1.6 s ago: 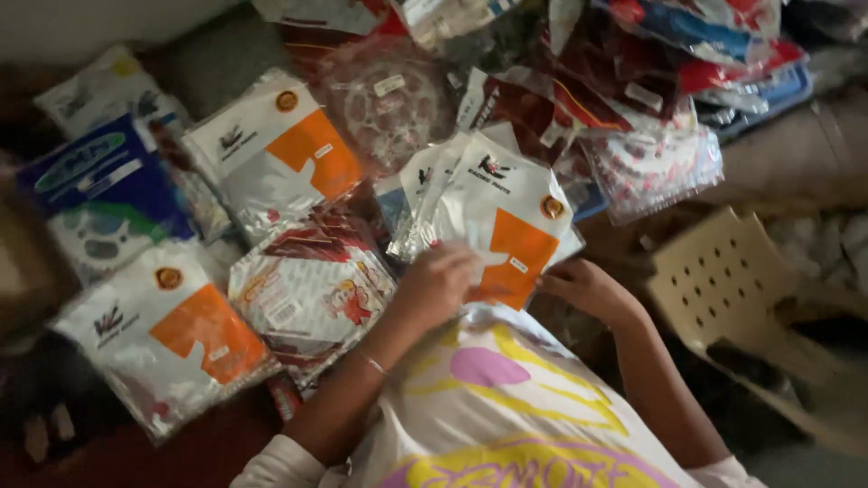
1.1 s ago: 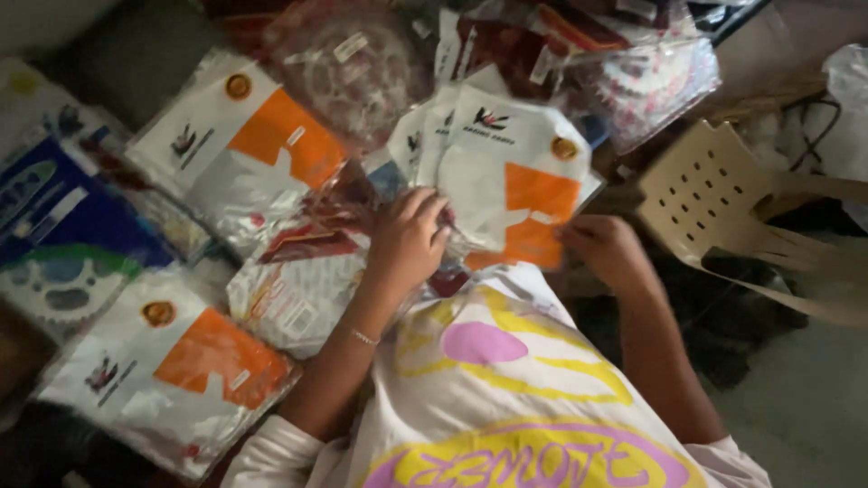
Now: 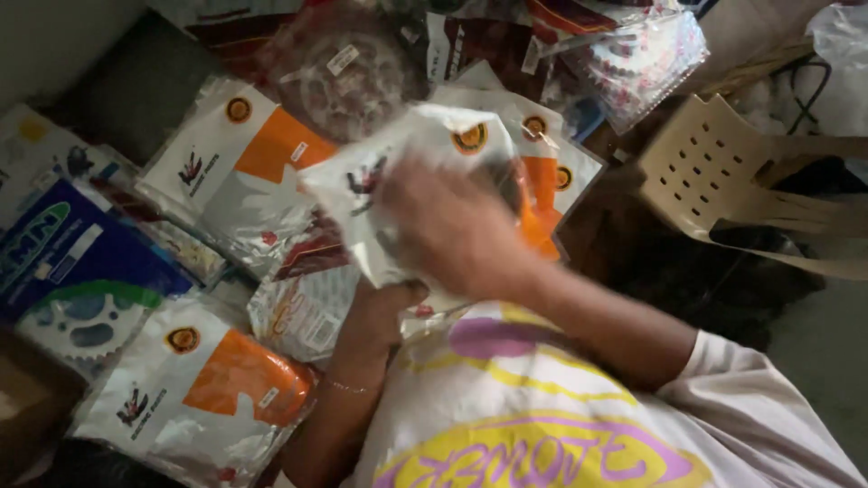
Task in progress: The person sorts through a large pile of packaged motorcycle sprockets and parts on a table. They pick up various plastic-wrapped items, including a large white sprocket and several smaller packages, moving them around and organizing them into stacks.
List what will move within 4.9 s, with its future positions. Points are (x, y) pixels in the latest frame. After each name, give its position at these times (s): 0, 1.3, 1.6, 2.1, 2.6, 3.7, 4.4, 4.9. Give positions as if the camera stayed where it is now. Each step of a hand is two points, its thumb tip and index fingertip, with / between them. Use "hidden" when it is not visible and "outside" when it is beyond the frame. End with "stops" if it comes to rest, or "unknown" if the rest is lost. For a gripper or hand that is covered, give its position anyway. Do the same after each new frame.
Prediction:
dark gray wiping cloth: (407, 224) (407, 167) (355, 194) (281, 161) (442, 134) (476, 213) (365, 136) (367, 191)
white and orange sprocket packet: (427, 203) (224, 198) (203, 217) (41, 219) (291, 261) (322, 242) (311, 118) (308, 118)
white and orange sprocket packet: (237, 169) (237, 169) (237, 169) (237, 169) (237, 169) (237, 169) (237, 169) (259, 210)
left hand: (410, 290)/(403, 251) (262, 232)/(223, 223) (269, 257)/(244, 241) (189, 290)/(182, 262) (370, 266)/(321, 232) (383, 251)/(365, 222) (282, 290)/(264, 261) (275, 311)/(265, 286)
right hand: (400, 249)/(388, 197) (393, 178)/(395, 150) (352, 182)/(357, 176) (247, 101)/(234, 86) (414, 122)/(415, 100) (444, 184)/(438, 171) (369, 130)/(343, 107) (323, 191)/(335, 173)

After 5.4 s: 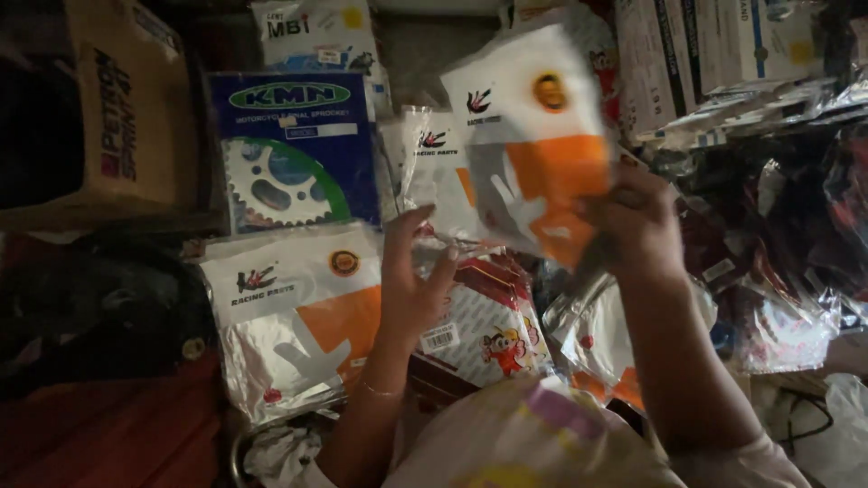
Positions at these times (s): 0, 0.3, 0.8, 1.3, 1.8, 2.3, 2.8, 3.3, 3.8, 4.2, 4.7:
dark gray wiping cloth: (591, 264) (628, 337) (679, 278) (569, 296) (589, 329) (617, 108) (551, 49) (509, 230) (537, 242) (558, 84) (518, 166)
white and orange sprocket packet: (532, 142) (530, 234) (532, 233) (539, 263) (541, 300) (555, 103) (447, 47) (447, 47) (447, 47) hidden hidden
white and orange sprocket packet: hidden hidden hidden (525, 169) (501, 233) (245, 258) (335, 244) (499, 249) (448, 202) (480, 32) (456, 16)
white and orange sprocket packet: (437, 169) (437, 169) (437, 169) (437, 169) (437, 169) (437, 169) (437, 169) (437, 169) (437, 169) (437, 169) (459, 158)
left hand: (459, 245)/(434, 202) (458, 272)/(443, 228) (458, 291)/(466, 280) (455, 279)/(469, 272) (495, 302)/(490, 303) (238, 336)/(220, 317) (302, 317)/(306, 320) (454, 276)/(460, 288) (397, 225)/(402, 244) (422, 226)/(405, 186) (414, 232)/(422, 217)
right hand: (563, 201)/(580, 193) (625, 284)/(619, 243) (740, 232)/(743, 215) (520, 336)/(517, 291) (574, 331)/(578, 314) (589, 138)/(577, 93) (539, 50)/(549, 24) (511, 257)/(491, 192) (510, 249)/(513, 232) (532, 89)/(533, 79) (507, 178)/(527, 174)

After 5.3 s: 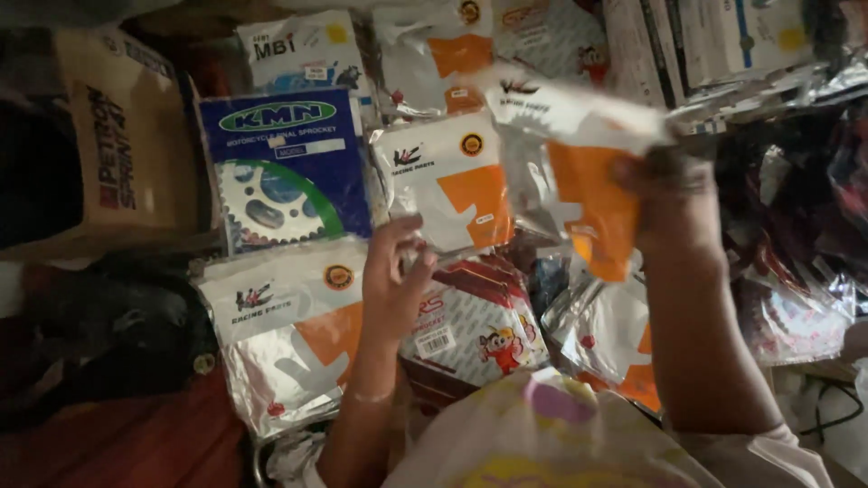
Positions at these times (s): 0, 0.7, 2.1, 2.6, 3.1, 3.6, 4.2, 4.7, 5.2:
dark gray wiping cloth: (662, 169) (593, 240) (503, 70) (508, 183) (655, 161) (611, 275) (503, 272) (514, 228) (508, 44)
white and orange sprocket packet: (576, 169) (507, 192) (432, 64) (449, 63) (449, 63) (449, 63) (449, 63) (449, 63) hidden
white and orange sprocket packet: (445, 183) (445, 183) (445, 183) (434, 176) (576, 172) (482, 315) (479, 319) (463, 206) (448, 17)
left hand: (434, 261)/(422, 222) (468, 283)/(456, 222) (427, 268)/(426, 242) (418, 268)/(424, 251) (437, 283)/(441, 268) (435, 343)/(419, 308) (400, 291)/(432, 292) (388, 198)/(404, 207) (418, 52)/(386, 24)
right hand: (616, 175)/(625, 149) (561, 200)/(590, 165) (500, 92)/(505, 55) (484, 201)/(513, 166) (591, 196)/(598, 165) (572, 290)/(599, 264) (485, 356)/(483, 296) (481, 285)/(494, 215) (507, 77)/(497, 52)

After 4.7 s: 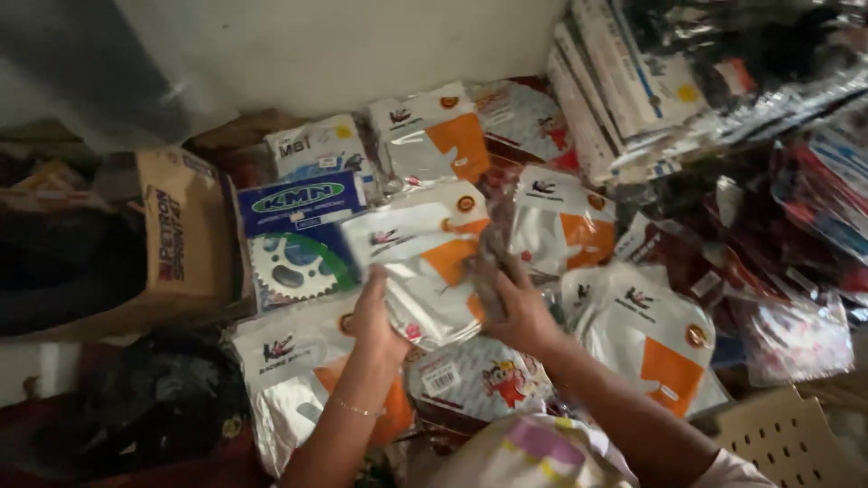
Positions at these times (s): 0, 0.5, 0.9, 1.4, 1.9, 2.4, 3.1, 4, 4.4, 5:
dark gray wiping cloth: (488, 275) (469, 121) (490, 205) (495, 258) (497, 264) (511, 222) (596, 334) (492, 302) (511, 299) (510, 312)
white and orange sprocket packet: (423, 260) (406, 111) (414, 115) (408, 119) (415, 133) (415, 133) (415, 133) (415, 133) (415, 133) hidden
white and orange sprocket packet: (430, 226) (430, 226) (430, 226) (430, 226) (442, 226) (477, 199) (551, 278) (479, 307) (442, 219) (413, 127)
left hand: (372, 261)/(390, 268) (394, 137)/(366, 119) (432, 168)/(414, 143) (422, 163)/(421, 161) (435, 201)/(439, 196) (455, 182)/(467, 168) (423, 328)/(430, 258) (447, 340)/(464, 331) (436, 268)/(436, 248) (396, 182)/(395, 181)
right hand: (466, 331)/(468, 265) (473, 147)/(461, 128) (487, 225)/(500, 203) (500, 258)/(510, 254) (492, 261)/(504, 262) (489, 236)/(509, 206) (579, 316)/(587, 300) (470, 345)/(469, 284) (504, 328)/(489, 303) (533, 327)/(519, 302)

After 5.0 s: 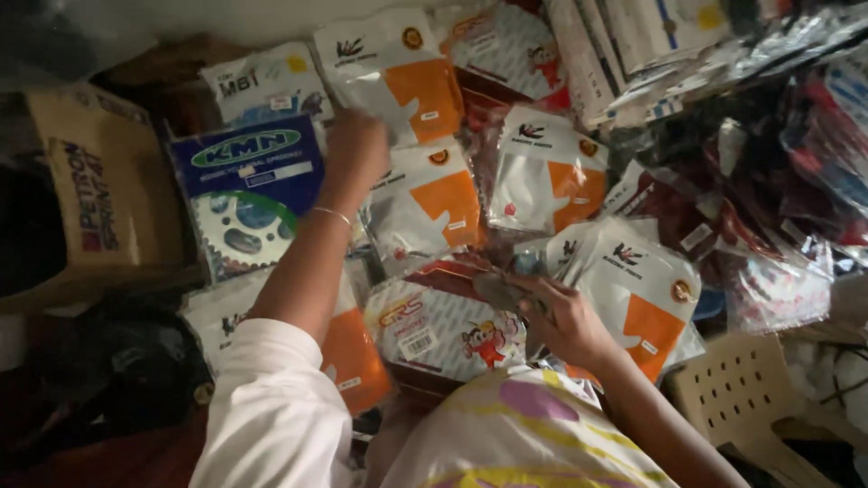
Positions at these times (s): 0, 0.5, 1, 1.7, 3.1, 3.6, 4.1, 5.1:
dark gray wiping cloth: (499, 291) (493, 294) (588, 217) (597, 333) (526, 288) (522, 254) (503, 187) (461, 176)
white and orange sprocket packet: (423, 203) (425, 196) (561, 228) (502, 287) (389, 83) (384, 93) stops
white and orange sprocket packet: hidden hidden hidden (416, 191) (416, 191) (416, 191) (412, 185) (423, 165)
left hand: (374, 143)/(374, 141) (410, 154)/(410, 152) (476, 206)/(502, 194) (465, 343)/(468, 322) (394, 142)/(393, 108) (406, 189)/(403, 180) (384, 194)/(386, 173) (323, 276)/(360, 261)
right hand: (523, 308)/(509, 281) (519, 310)/(508, 287) (571, 242)/(619, 172) (582, 309)/(593, 307) (535, 304)/(530, 277) (529, 256)/(514, 240) (477, 212)/(465, 202) (453, 142)/(466, 143)

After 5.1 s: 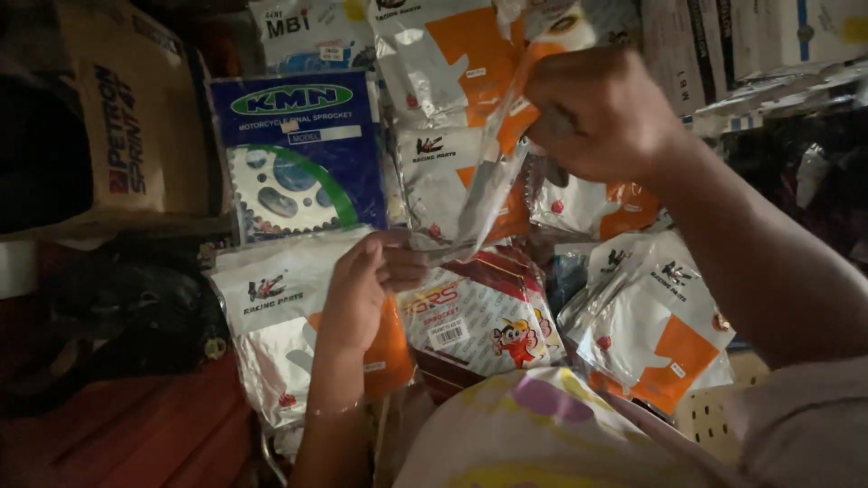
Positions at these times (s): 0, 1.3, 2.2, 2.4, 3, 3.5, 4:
dark gray wiping cloth: (549, 163) hidden (582, 381) (470, 352) (573, 277) (585, 218) (580, 177)
white and orange sprocket packet: (509, 142) (447, 344) (492, 337) (511, 318) (471, 318) (501, 276) (493, 252)
white and orange sprocket packet: (448, 183) (403, 264) (471, 234) (497, 215) (429, 217) (391, 242) (404, 249)
left hand: (372, 247)/(408, 235) (387, 366)/(398, 347) (416, 305)/(431, 296) (426, 284)/(449, 280) (401, 282)/(394, 274) (430, 300)/(429, 273) (425, 313)/(420, 292)
right hand: (546, 121)/(566, 126) (519, 173)/(522, 164) (566, 408)/(552, 369) (499, 433)/(449, 378) (528, 324)/(549, 284) (559, 260)/(570, 237) (565, 206)/(550, 183)

